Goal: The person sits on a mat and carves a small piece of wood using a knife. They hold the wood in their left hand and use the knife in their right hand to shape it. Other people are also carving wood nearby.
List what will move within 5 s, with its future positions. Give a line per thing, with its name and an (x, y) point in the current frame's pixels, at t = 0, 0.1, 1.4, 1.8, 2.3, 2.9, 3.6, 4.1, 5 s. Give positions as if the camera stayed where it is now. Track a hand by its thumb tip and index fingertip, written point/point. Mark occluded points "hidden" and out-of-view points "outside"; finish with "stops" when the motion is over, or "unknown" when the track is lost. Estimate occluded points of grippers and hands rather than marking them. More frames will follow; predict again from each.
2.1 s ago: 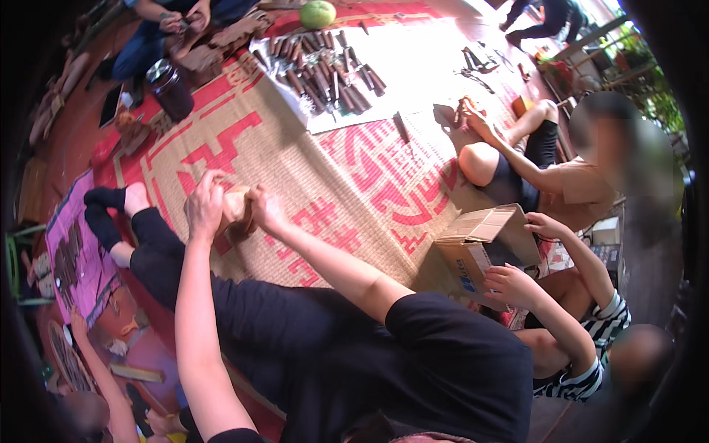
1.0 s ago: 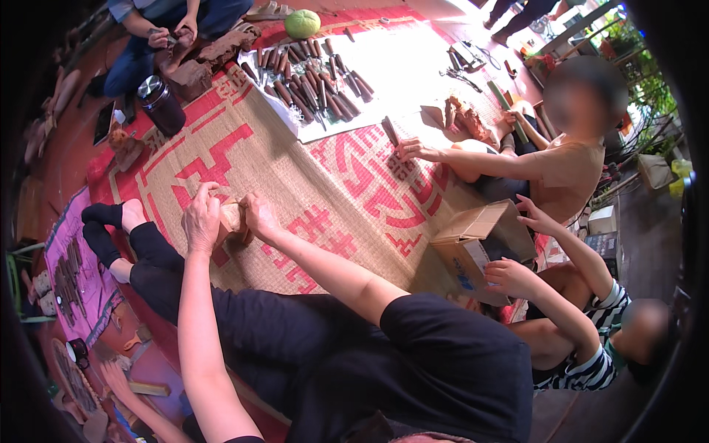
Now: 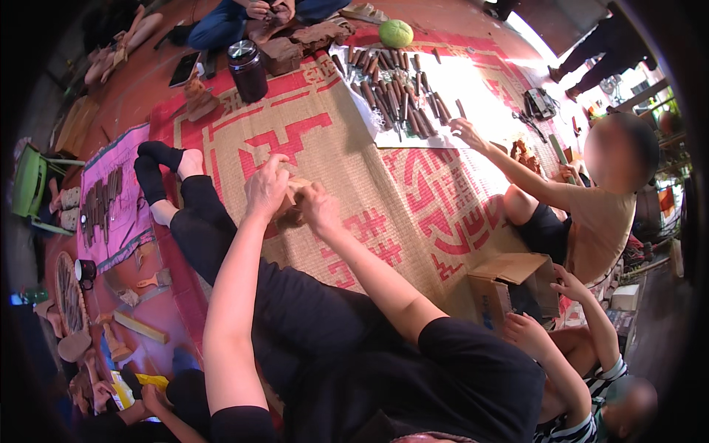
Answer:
small brown sanding tool: (299, 193) (313, 188) (302, 196) (301, 197) (300, 192) (308, 188) (301, 190) (293, 189) (300, 188)

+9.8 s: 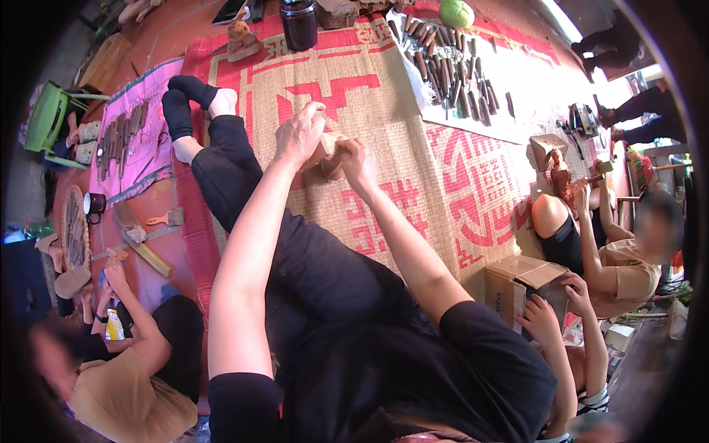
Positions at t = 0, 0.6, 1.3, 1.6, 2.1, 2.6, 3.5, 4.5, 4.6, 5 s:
right hand: (347, 154)/(341, 143) (345, 155)/(341, 144) (343, 156)/(338, 147) (350, 154)/(343, 143) (347, 160)/(340, 150) (346, 161)/(339, 151) (343, 157)/(339, 143) (337, 156)/(334, 143) (330, 161)/(327, 146) (344, 150)/(340, 137)

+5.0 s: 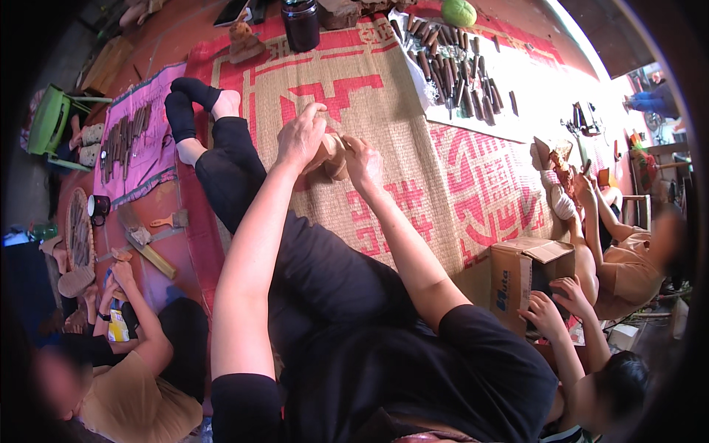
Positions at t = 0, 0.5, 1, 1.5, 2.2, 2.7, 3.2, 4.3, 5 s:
right hand: (348, 151)/(344, 137) (338, 156)/(334, 140) (340, 152)/(334, 137) (336, 153)/(329, 139) (343, 149)/(339, 138) (337, 146)/(329, 136) (346, 148)/(341, 139) (347, 164)/(343, 149) (344, 161)/(341, 150)

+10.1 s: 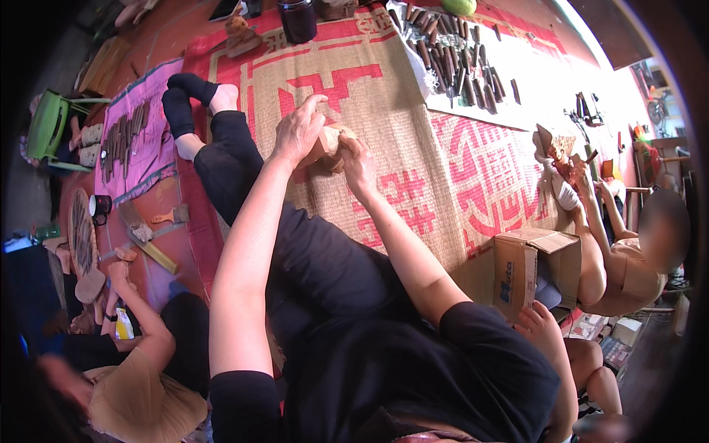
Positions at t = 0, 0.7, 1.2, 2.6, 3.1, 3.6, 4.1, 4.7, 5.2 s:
small brown sanding tool: (341, 136) (340, 133) (340, 134) (341, 131) (339, 130) (339, 127) (361, 144) (347, 147) (348, 140)
right hand: (341, 152)/(339, 138) (343, 146)/(337, 134) (344, 143)/(338, 133) (348, 142)/(341, 132) (348, 138)/(340, 131) (348, 137)/(339, 128) (363, 154)/(356, 144) (353, 154)/(348, 145) (354, 148)/(347, 141)

